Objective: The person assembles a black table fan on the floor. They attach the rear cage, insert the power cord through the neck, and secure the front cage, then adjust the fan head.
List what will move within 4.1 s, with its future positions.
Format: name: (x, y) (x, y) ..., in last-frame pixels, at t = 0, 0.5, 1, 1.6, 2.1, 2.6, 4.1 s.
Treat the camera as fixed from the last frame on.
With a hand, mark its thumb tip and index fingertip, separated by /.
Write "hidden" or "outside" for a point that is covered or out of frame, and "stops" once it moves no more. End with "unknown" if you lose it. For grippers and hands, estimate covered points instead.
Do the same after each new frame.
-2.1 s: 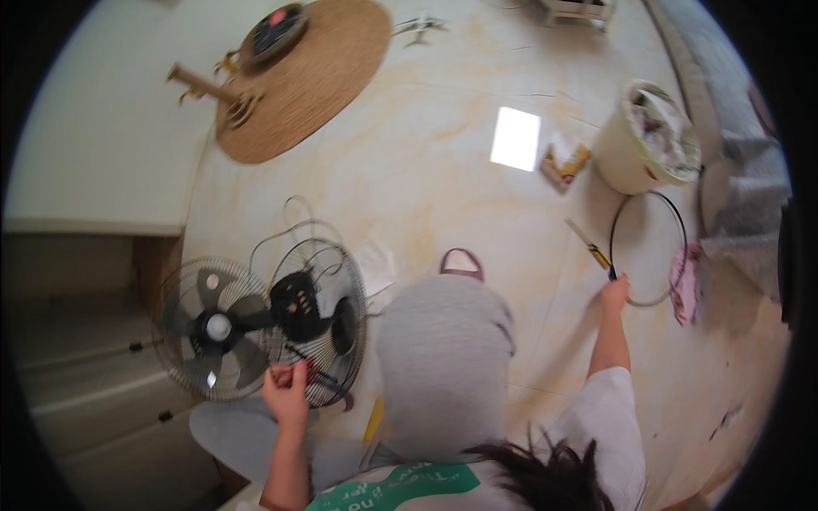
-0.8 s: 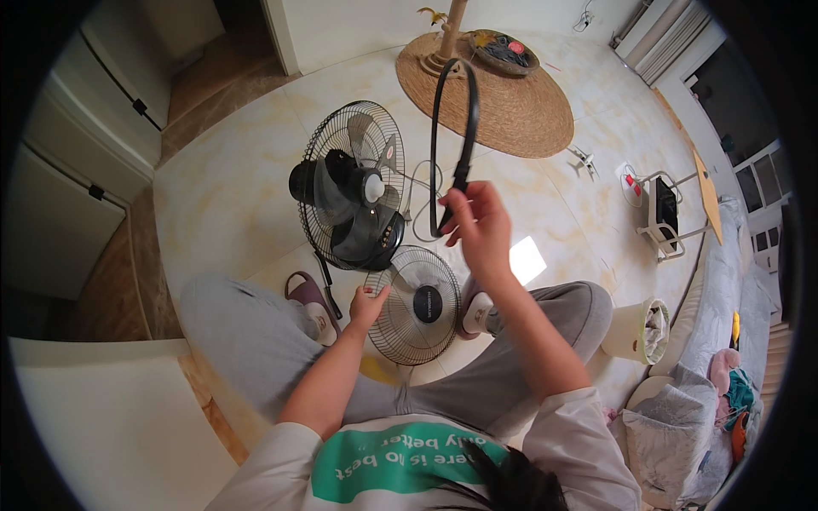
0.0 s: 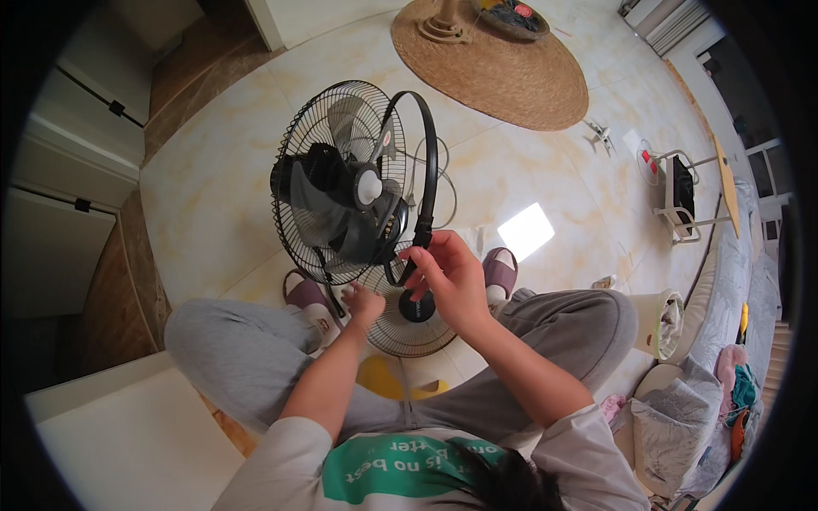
black plastic fan rim ring: (409, 187) (489, 190) (383, 230) (362, 250) (391, 241) (506, 233) (452, 367)
left hand: (381, 293)/(355, 280) (420, 350)/(426, 291) (457, 412)/(490, 373) (445, 414)/(481, 358) (460, 429)/(500, 378) (472, 390)/(489, 348) (447, 354)/(441, 322)
right hand: (415, 252)/(417, 245) (434, 351)/(452, 327) (442, 371)/(451, 354) (450, 376)/(470, 370) (450, 386)/(473, 376) (456, 373)/(479, 362) (474, 346)/(476, 320)

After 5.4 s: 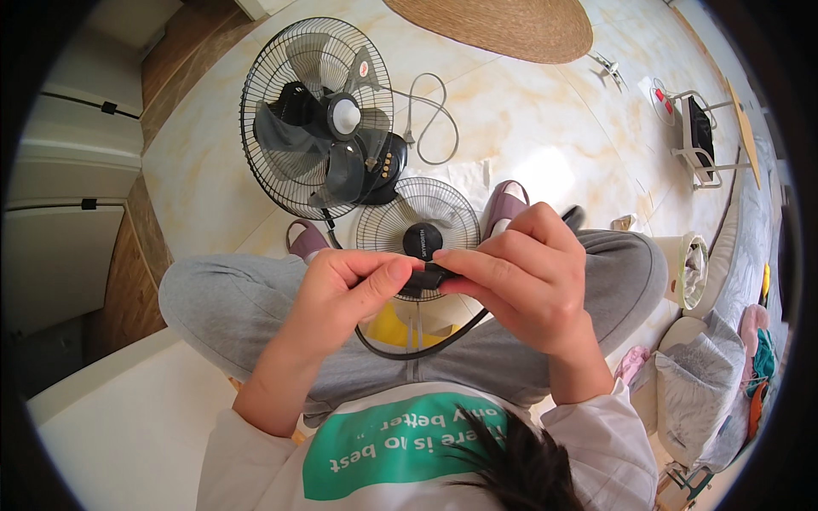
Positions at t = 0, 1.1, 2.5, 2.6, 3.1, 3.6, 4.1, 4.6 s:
black plastic fan rim ring: (428, 309) (395, 305) (441, 197) (452, 205) (511, 188) (461, 288) (434, 302) (439, 295)
yellow and black screwdriver: hidden hidden (587, 300) (591, 303) (653, 226) (552, 310) (494, 345) (485, 359)
left hand: (395, 273)/(416, 270) (436, 320)/(434, 302) (382, 198)/(373, 167) (391, 202)/(381, 173) (412, 223)/(411, 182) (330, 333)/(331, 280) (314, 348)/(310, 302) (313, 351)/(309, 308)
right hand: (454, 289)/(453, 252) (441, 284)/(439, 274) (577, 288)/(585, 290) (582, 289)/(584, 291) (642, 246)/(650, 237) (586, 349)/(589, 296) (551, 385)/(534, 335) (538, 390)/(523, 351)

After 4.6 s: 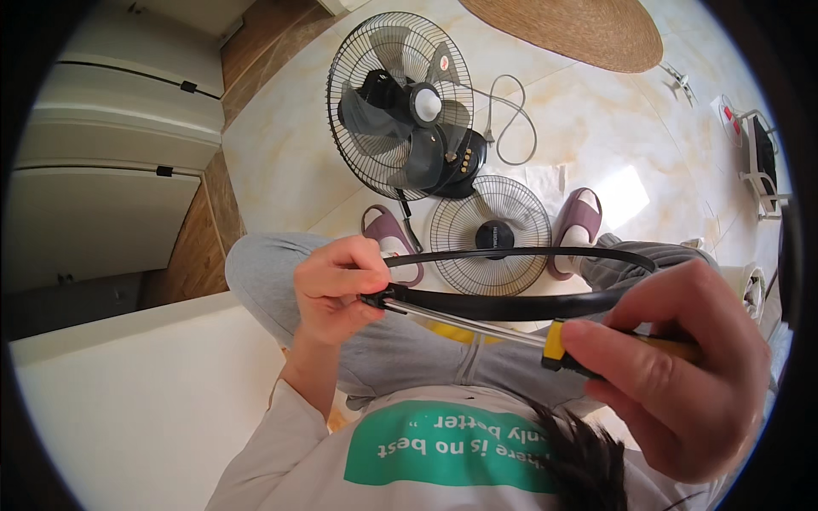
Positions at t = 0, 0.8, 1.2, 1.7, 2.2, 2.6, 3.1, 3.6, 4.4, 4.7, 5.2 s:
black plastic fan rim ring: (511, 284) (509, 298) (515, 290) (508, 270) (507, 273) (506, 262) (501, 261) (498, 268) (459, 249) (483, 260) (466, 246)
yellow and black screwdriver: (550, 344) (565, 328) (566, 321) (570, 308) (582, 285) (585, 294) (589, 283) (589, 287) (599, 280) (588, 283) (594, 275)
left hand: (381, 322)/(385, 278) (391, 312)/(403, 270) (398, 309)/(406, 262) (405, 300)/(404, 258) (425, 295)/(427, 264) (439, 291)/(442, 261) (453, 287)/(455, 258) (450, 286)/(453, 258) (463, 286)/(463, 265) (457, 285)/(456, 264) (462, 294)/(462, 273)
right hand: (593, 385)/(587, 336) (569, 403)/(629, 284) (590, 355)/(620, 297) (606, 338)/(605, 286) (630, 295)/(628, 255) (616, 306)/(616, 272) (607, 310)/(613, 276) (607, 307)/(616, 280) (617, 296)/(627, 266) (610, 307)/(605, 268) (632, 289)/(613, 243)

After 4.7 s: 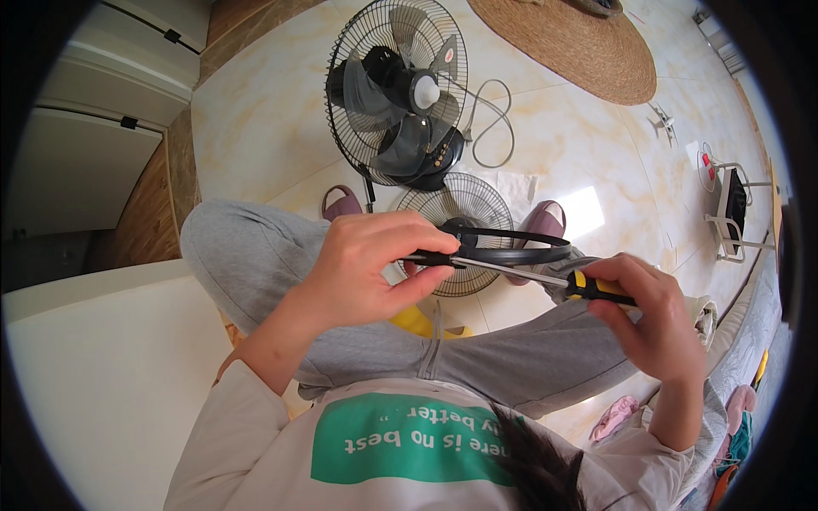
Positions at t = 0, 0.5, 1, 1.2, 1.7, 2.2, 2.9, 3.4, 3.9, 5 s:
black plastic fan rim ring: (470, 248) (456, 232) (475, 250) (470, 238) (494, 237) (522, 261) (520, 247) (523, 239) (521, 232) (508, 236)
yellow and black screwdriver: (570, 284) (578, 276) (575, 278) (574, 296) (573, 290) (606, 281) (603, 254) (596, 256) (591, 250) (529, 272)
left hand: (438, 271)/(443, 248) (444, 281)/(450, 259) (440, 268)/(439, 246) (446, 268)/(447, 245) (445, 270)/(448, 245) (451, 278)/(449, 256) (454, 268)/(453, 241) (458, 268)/(459, 244) (454, 259)/(452, 238) (465, 283)/(471, 239)
right hand: (588, 308)/(589, 272) (609, 295)/(603, 249) (604, 302)/(598, 253) (594, 309)/(590, 290) (588, 316)/(611, 281) (651, 290)/(647, 225) (689, 258)/(665, 204) (708, 277)/(696, 203) (680, 257)/(686, 203) (521, 279)/(514, 246)

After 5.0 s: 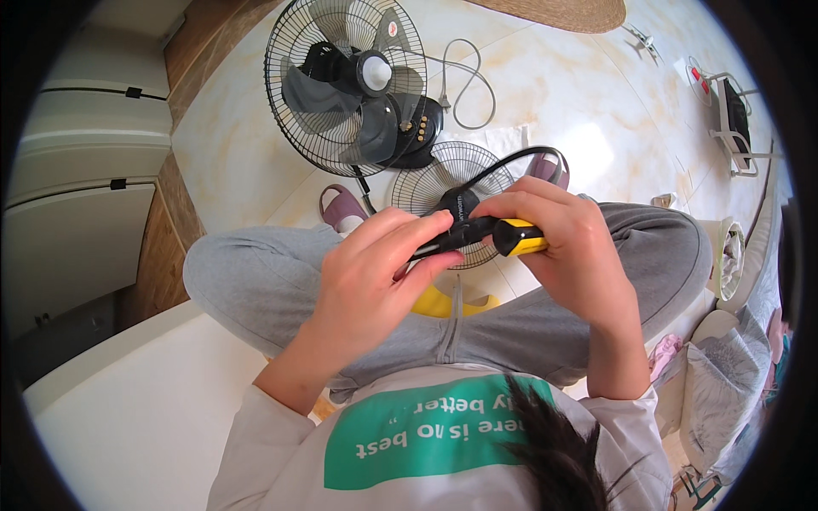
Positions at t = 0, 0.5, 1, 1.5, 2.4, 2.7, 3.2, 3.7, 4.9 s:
black plastic fan rim ring: (486, 202) (473, 212) (420, 214) (437, 222) (368, 65) (363, 71) (346, 87) (341, 80) (339, 85)
yellow and black screwdriver: (519, 236) (526, 228) (700, 180) hidden hidden hidden hidden hidden hidden
left hand: (451, 263)/(443, 216) (446, 255)/(439, 215) (370, 212)/(368, 201) (371, 204)/(372, 205) (201, 70)/(237, 86) (252, 57)/(256, 71) (261, 53)/(252, 52) (255, 51)/(246, 50) (268, 111)/(244, 94)
right hand: (513, 245)/(494, 211) (496, 240)/(481, 206) (691, 176)/(692, 176) (587, 201)/(587, 205) (506, 20)/outside (457, 23)/(454, 17) (419, 46)/(416, 40) (417, 42)/(413, 37) (423, 52)/(413, 45)

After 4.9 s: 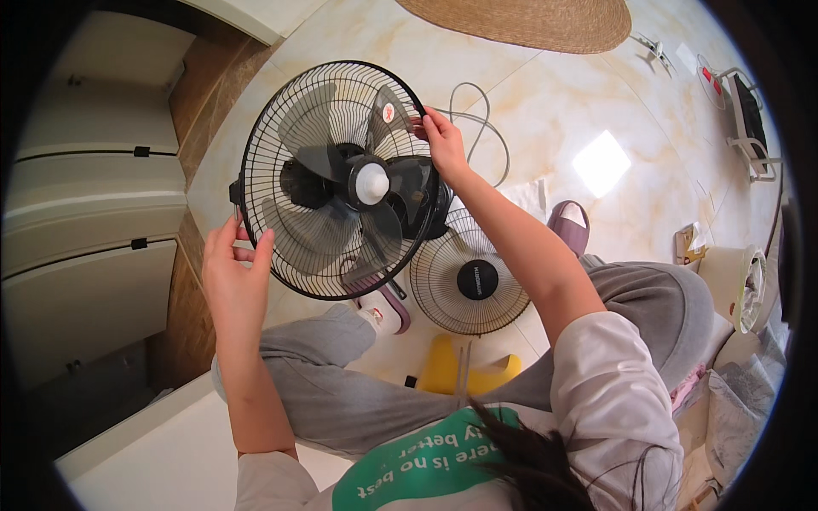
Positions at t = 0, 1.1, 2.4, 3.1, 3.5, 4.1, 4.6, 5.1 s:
left hand: (268, 237)/(241, 215) (355, 287)/(317, 271) (370, 281)/(329, 267) (331, 275)/(315, 262) (266, 242)/(237, 228) (243, 200)/(225, 181) (249, 204)/(232, 184) (246, 208)/(230, 189)
right hand: (426, 116)/(415, 107) (429, 112)/(417, 103) (433, 207)/(427, 191) (430, 191)/(422, 182) (428, 191)/(421, 181) (425, 193)/(420, 183) (432, 115)/(430, 101) (388, 79)/(379, 77)

